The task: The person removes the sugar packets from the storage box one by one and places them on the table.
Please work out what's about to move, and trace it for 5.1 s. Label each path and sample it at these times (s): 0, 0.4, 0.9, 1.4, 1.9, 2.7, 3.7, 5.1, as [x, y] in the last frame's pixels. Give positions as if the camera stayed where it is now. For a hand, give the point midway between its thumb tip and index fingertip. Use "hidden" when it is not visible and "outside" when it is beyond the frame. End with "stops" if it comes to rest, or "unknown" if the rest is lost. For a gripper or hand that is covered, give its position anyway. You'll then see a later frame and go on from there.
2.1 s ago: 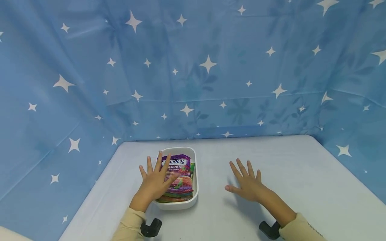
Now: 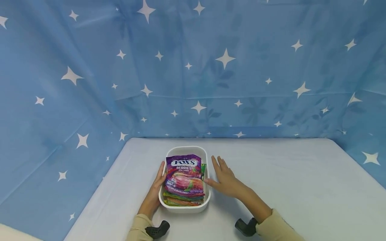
right hand: [212, 168] [203, 162] [199, 159] [198, 160] [197, 163] [195, 161] [193, 166] [197, 164]

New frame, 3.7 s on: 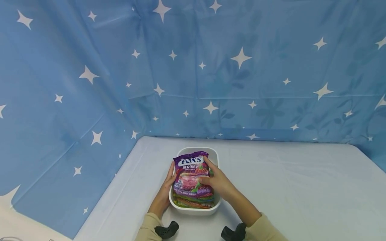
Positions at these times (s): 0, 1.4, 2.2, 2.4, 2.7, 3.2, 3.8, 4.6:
purple Fox's Berries candy packet: [192, 174] [196, 173] [203, 165] [204, 165] [206, 164] [210, 162] [218, 159] [234, 156]
right hand: [205, 167] [208, 166] [216, 159] [218, 158] [220, 157] [225, 155] [231, 151] [248, 148]

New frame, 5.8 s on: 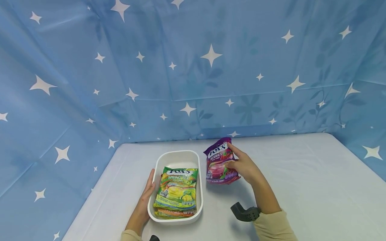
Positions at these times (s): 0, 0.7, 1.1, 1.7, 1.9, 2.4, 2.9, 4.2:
purple Fox's Berries candy packet: [221, 162] [218, 167] [217, 169] [218, 170] [219, 171] [221, 174] [222, 174] [225, 177]
right hand: [230, 153] [226, 158] [226, 160] [226, 161] [227, 162] [230, 164] [232, 166] [238, 171]

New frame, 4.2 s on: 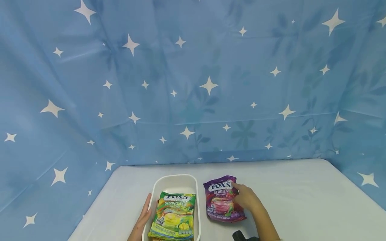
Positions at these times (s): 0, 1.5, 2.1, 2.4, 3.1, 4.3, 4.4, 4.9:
right hand: [236, 194] [240, 195] [234, 182] [226, 179] [201, 183] [188, 188] stops

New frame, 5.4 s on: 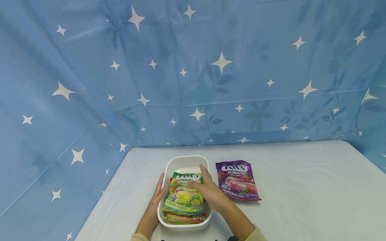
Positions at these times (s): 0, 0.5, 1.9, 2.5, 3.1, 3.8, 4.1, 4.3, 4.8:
right hand: [198, 174] [201, 172] [195, 177] [194, 179] [194, 180] [195, 180] [195, 180] stops

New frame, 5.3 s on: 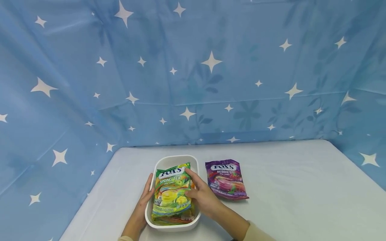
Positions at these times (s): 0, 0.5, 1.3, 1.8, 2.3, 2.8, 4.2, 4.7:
green Fox's Spring Tea candy packet: [172, 191] [172, 192] [175, 189] [176, 187] [177, 187] [180, 186] [186, 180] [188, 178]

